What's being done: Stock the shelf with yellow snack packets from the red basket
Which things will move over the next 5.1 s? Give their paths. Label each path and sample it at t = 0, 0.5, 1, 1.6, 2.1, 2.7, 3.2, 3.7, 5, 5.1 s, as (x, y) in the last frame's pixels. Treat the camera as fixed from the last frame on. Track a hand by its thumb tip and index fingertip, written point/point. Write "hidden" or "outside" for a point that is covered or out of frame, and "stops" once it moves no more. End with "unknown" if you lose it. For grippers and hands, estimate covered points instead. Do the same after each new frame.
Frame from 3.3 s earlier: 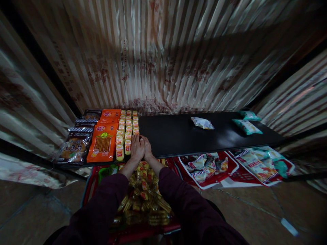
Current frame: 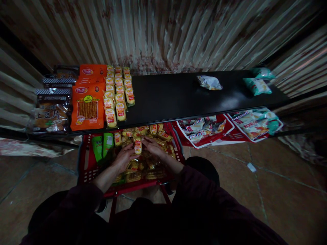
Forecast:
left hand: (137, 151)/(137, 144) (132, 146)/(132, 142) (133, 146)/(134, 143) (129, 142)/(131, 144) (132, 148)/(131, 144) (136, 148)/(134, 147) (134, 149)/(133, 143) (134, 149)/(134, 141) (133, 146)/(131, 143) (132, 147)/(130, 143)
right hand: (140, 139)/(139, 139) (140, 140)/(140, 140) (140, 139)/(139, 141) (136, 148)/(134, 144) (138, 148)/(137, 135) (141, 147)/(137, 136) (141, 147)/(137, 135) (140, 145)/(138, 139) stops

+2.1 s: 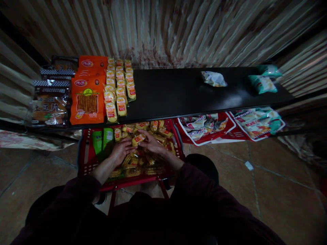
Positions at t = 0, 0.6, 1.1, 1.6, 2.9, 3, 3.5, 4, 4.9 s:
right hand: (138, 144)/(138, 131) (141, 142)/(138, 132) (141, 143)/(138, 131) (141, 141)/(138, 135) (141, 139)/(139, 134) (141, 140)/(139, 133) (137, 143)/(137, 133) (136, 145)/(134, 136) (137, 146)/(133, 137)

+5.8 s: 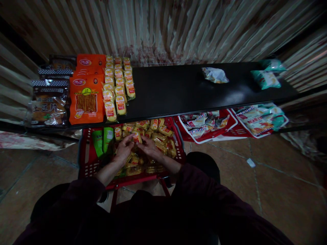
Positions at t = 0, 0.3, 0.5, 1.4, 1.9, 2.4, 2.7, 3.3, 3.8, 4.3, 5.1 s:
yellow snack packet with red label: (137, 138) (137, 137) (138, 137) (138, 137) (140, 131) (138, 118) (138, 112) (136, 107) (136, 105) (134, 99) (132, 95)
left hand: (134, 143)/(134, 134) (136, 144)/(135, 134) (136, 144)/(135, 133) (137, 145)/(135, 136) (137, 139)/(135, 131) (137, 127)/(136, 119) (136, 122)/(136, 114) (136, 119)/(133, 109) (138, 119)/(133, 105) (136, 111)/(133, 101) (139, 105)/(135, 101)
right hand: (136, 143)/(134, 139) (137, 141)/(136, 137) (138, 141)/(137, 137) (139, 143)/(137, 137) (140, 138)/(138, 129) (139, 125)/(137, 116) (139, 118)/(137, 111) (138, 114)/(136, 109) (139, 111)/(138, 104) (138, 106)/(138, 100) (138, 102)/(136, 96)

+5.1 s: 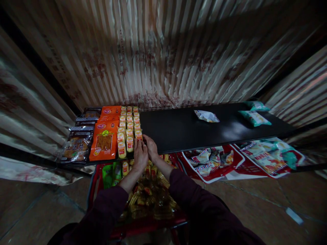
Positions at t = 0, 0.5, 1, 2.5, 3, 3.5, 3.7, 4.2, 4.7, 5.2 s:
yellow snack packet with red label: (122, 150) (122, 150) (122, 150) (122, 150) (122, 150) (122, 150) (122, 150) (121, 149) (121, 147) (119, 142)
left hand: (144, 144)/(141, 140) (143, 144)/(140, 139) (144, 142)/(140, 138) (143, 145)/(140, 139) (142, 145)/(140, 140) (141, 151)/(141, 143) (132, 158)/(131, 147) (125, 159)/(122, 149) (126, 154)/(121, 144) (122, 148)/(113, 140)
right hand: (143, 141)/(141, 135) (143, 140)/(143, 135) (142, 139)/(142, 134) (144, 143)/(143, 136) (144, 144)/(143, 137) (144, 145)/(143, 139) (137, 151)/(134, 144) (132, 156)/(129, 148) stops

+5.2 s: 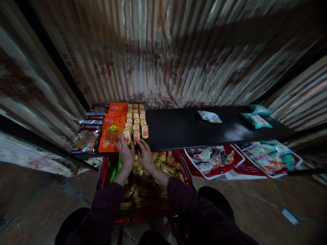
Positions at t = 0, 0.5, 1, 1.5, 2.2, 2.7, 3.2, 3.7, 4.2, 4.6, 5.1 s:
left hand: (130, 142)/(122, 134) (133, 143)/(125, 136) (132, 139)/(120, 134) (133, 139)/(121, 135) (132, 142)/(124, 136) (129, 143)/(124, 136) (118, 137)/(117, 129) (120, 131)/(117, 126) (119, 133)/(117, 127) (118, 130)/(119, 124) (124, 159)/(129, 153)
right hand: (139, 151)/(136, 141) (139, 151)/(136, 140) (139, 153)/(136, 140) (140, 153)/(136, 140) (141, 154)/(137, 143) (142, 153)/(137, 142) (138, 157)/(132, 146) (141, 157)/(136, 147) (143, 160)/(138, 150) (148, 168)/(142, 159) (140, 176)/(136, 174)

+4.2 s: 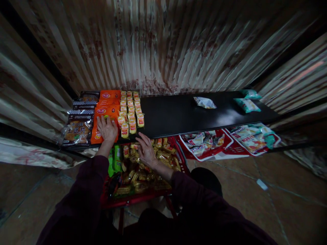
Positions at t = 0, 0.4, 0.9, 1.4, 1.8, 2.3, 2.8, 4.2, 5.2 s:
left hand: (114, 122)/(111, 116) (113, 119)/(113, 113) (121, 148)/(125, 142) (126, 156)/(130, 149) (107, 125)/(105, 118) (112, 126)/(109, 119) (113, 125)/(108, 118) (133, 167)/(136, 159) (134, 179)/(134, 174)
right hand: (141, 148)/(135, 138) (145, 154)/(140, 146) (138, 163)/(134, 161) (137, 162)/(131, 157) (116, 106)/(117, 104) (112, 107)/(116, 103) (111, 104)/(115, 108) (139, 160)/(135, 154) (141, 180)/(137, 171)

